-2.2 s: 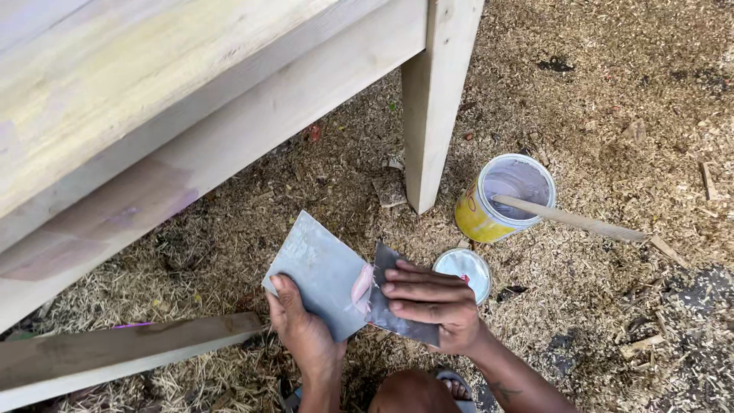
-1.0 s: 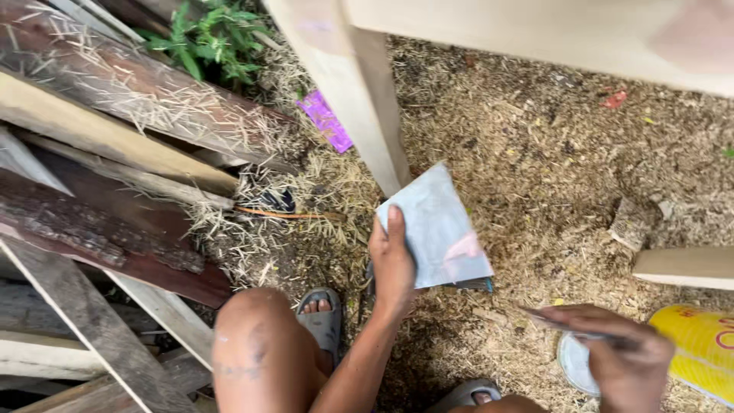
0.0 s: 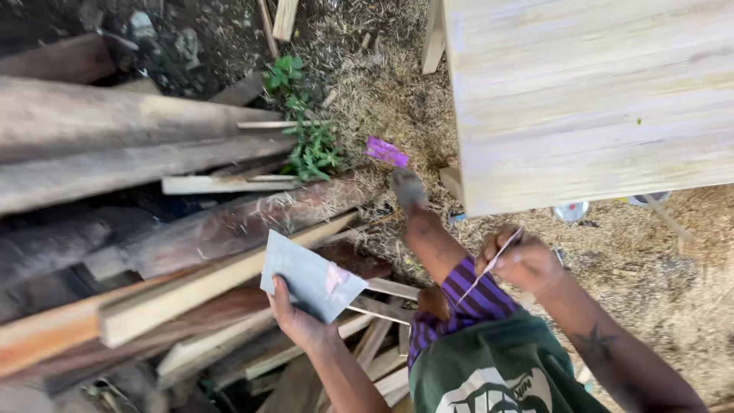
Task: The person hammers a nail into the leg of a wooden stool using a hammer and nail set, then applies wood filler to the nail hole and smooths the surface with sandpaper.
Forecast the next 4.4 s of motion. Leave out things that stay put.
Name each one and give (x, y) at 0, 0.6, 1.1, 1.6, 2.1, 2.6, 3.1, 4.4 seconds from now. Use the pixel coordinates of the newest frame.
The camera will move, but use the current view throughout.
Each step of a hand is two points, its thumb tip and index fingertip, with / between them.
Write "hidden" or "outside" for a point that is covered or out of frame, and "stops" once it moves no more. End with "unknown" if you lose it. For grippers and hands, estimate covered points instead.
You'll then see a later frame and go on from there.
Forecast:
metal scraper plate with pink filler: (310, 279) outside outside outside outside outside outside outside
gray metal scraper plate: (491, 264) (349, 58) (362, 60) (380, 106) (402, 36) (417, 3) outside outside
left hand: (279, 282)/(277, 264) outside outside outside outside outside outside outside
right hand: (503, 261)/(500, 247) (361, 68)/(360, 44) (360, 71)/(372, 70) (380, 118)/(384, 113) (404, 33)/(414, 32) (418, 7)/(430, 10) outside (425, 5)/(437, 4)

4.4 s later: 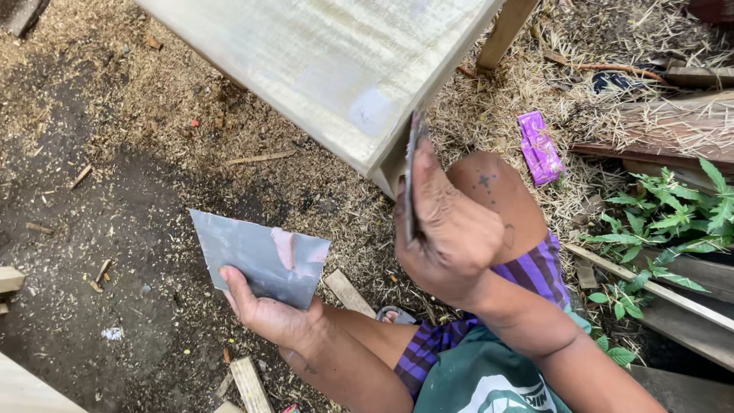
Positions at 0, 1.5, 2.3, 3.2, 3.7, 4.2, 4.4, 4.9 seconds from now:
metal scraper plate with pink filler: (260, 258) (270, 251) (269, 249) (258, 281) (260, 276) (257, 286) (237, 312) (230, 362)
gray metal scraper plate: (412, 178) (458, 163) (419, 180) (396, 195) (403, 200) (412, 133) (443, 169) (387, 195)
left hand: (223, 274)/(222, 252) (234, 263)/(239, 238) (232, 263)/(237, 238) (226, 292)/(230, 267) (224, 293)/(226, 269) (220, 306)/(218, 281) (204, 331)/(199, 305) (199, 375)/(194, 354)
right hand: (415, 188)/(425, 148) (450, 202)/(428, 194) (417, 204)/(396, 192) (389, 220)/(385, 189) (404, 216)/(386, 201) (428, 142)/(413, 133) (438, 178)/(426, 165) (369, 219)/(366, 215)

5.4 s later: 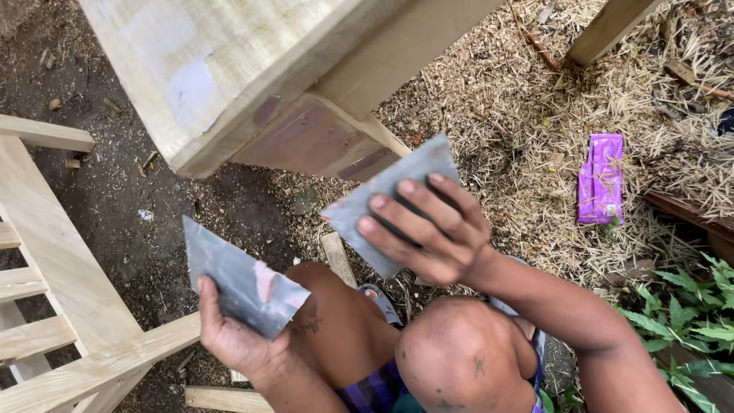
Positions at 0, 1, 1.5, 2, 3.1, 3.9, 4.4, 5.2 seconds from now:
metal scraper plate with pink filler: (241, 281) (285, 274) (286, 271) (332, 283) (337, 273) (272, 290) (354, 251) (309, 275)
gray metal scraper plate: (392, 206) (426, 178) (435, 202) (458, 256) (468, 238) (399, 191) (445, 242) (395, 161)
left hand: (198, 287)/(208, 263) (241, 273)/(251, 250) (247, 267)/(257, 243) (290, 291)/(281, 274) (302, 294)/(293, 280) (234, 299)/(239, 285) (331, 262)/(329, 260) (278, 277)/(269, 266)
right hand: (381, 217)/(369, 211) (407, 195)/(394, 191) (425, 202)/(414, 193) (463, 280)/(455, 266) (468, 236)/(453, 234) (406, 195)/(393, 182) (443, 257)/(427, 250) (411, 163)/(391, 154)

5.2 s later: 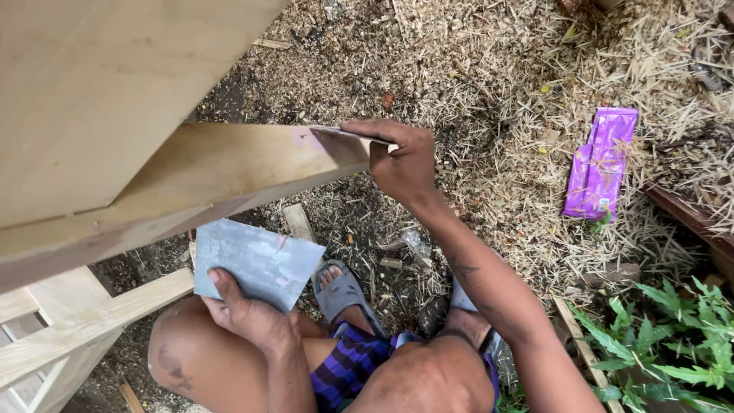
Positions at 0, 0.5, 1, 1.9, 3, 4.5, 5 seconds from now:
metal scraper plate with pink filler: (255, 264) (258, 259) (257, 262) (279, 271) (164, 220) outside outside
gray metal scraper plate: (353, 135) (389, 164) (330, 175) (404, 144) (195, 256) (178, 288) (352, 267)
left hand: (214, 272)/(212, 252) (215, 260)/(215, 244) (216, 267)/(212, 251) (239, 279)/(231, 269) (131, 234)/(144, 221) outside outside
right hand: (374, 136)/(347, 127) (389, 163)/(363, 160) (333, 189)/(314, 165) (402, 152)/(380, 144) (211, 261)/(172, 244) (193, 314)/(154, 272) (353, 244)/(346, 229)

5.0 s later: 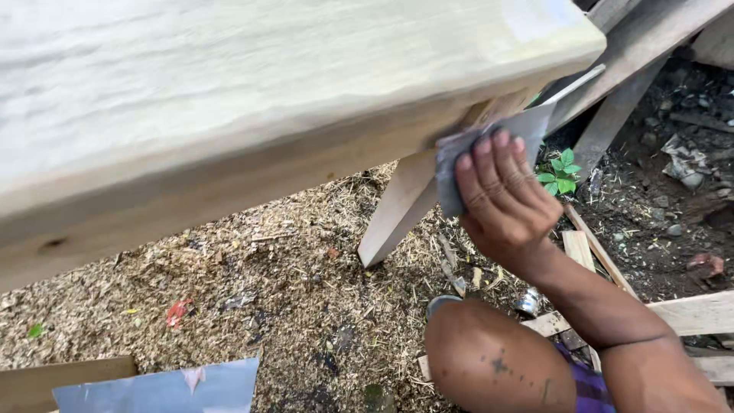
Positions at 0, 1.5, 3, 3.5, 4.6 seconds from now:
metal scraper plate with pink filler: (161, 392) (322, 293) (338, 271) (296, 320) (250, 412)
gray metal scraper plate: (487, 155) (436, 294) (449, 296) (451, 166) (395, 290)
left hand: (138, 377)/(93, 365) (288, 325)/(281, 308) (298, 296)/(283, 271) (236, 364)/(217, 327) outside
right hand: (470, 178)/(463, 153) (432, 313)/(416, 307) (466, 334)/(455, 312) (453, 209)/(426, 189) (404, 316)/(378, 292)

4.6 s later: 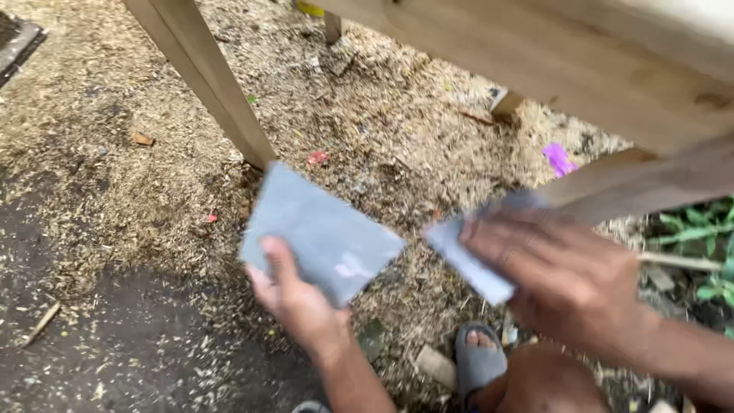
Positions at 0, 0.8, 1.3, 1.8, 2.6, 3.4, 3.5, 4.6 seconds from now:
metal scraper plate with pink filler: (317, 234) (304, 246) (331, 239) (315, 248) (361, 231) (342, 237) (343, 238) (371, 231)
gray metal scraper plate: (484, 243) (625, 99) (583, 135) (584, 86) (615, 121) (621, 113) (616, 117) (441, 288)
left hand: (269, 238)/(262, 223) (267, 231)/(276, 220) (289, 225)/(292, 211) (277, 230)/(280, 221) (314, 223)/(323, 206) (303, 221)/(310, 210) (306, 222)/(313, 212) (323, 226)/(339, 209)
right hand: (472, 266)/(470, 234) (594, 125)/(592, 53) (562, 166)/(549, 125) (559, 102)/(541, 49) (591, 146)/(570, 92) (627, 177)/(597, 88) (610, 179)/(590, 95) (431, 312)/(425, 295)

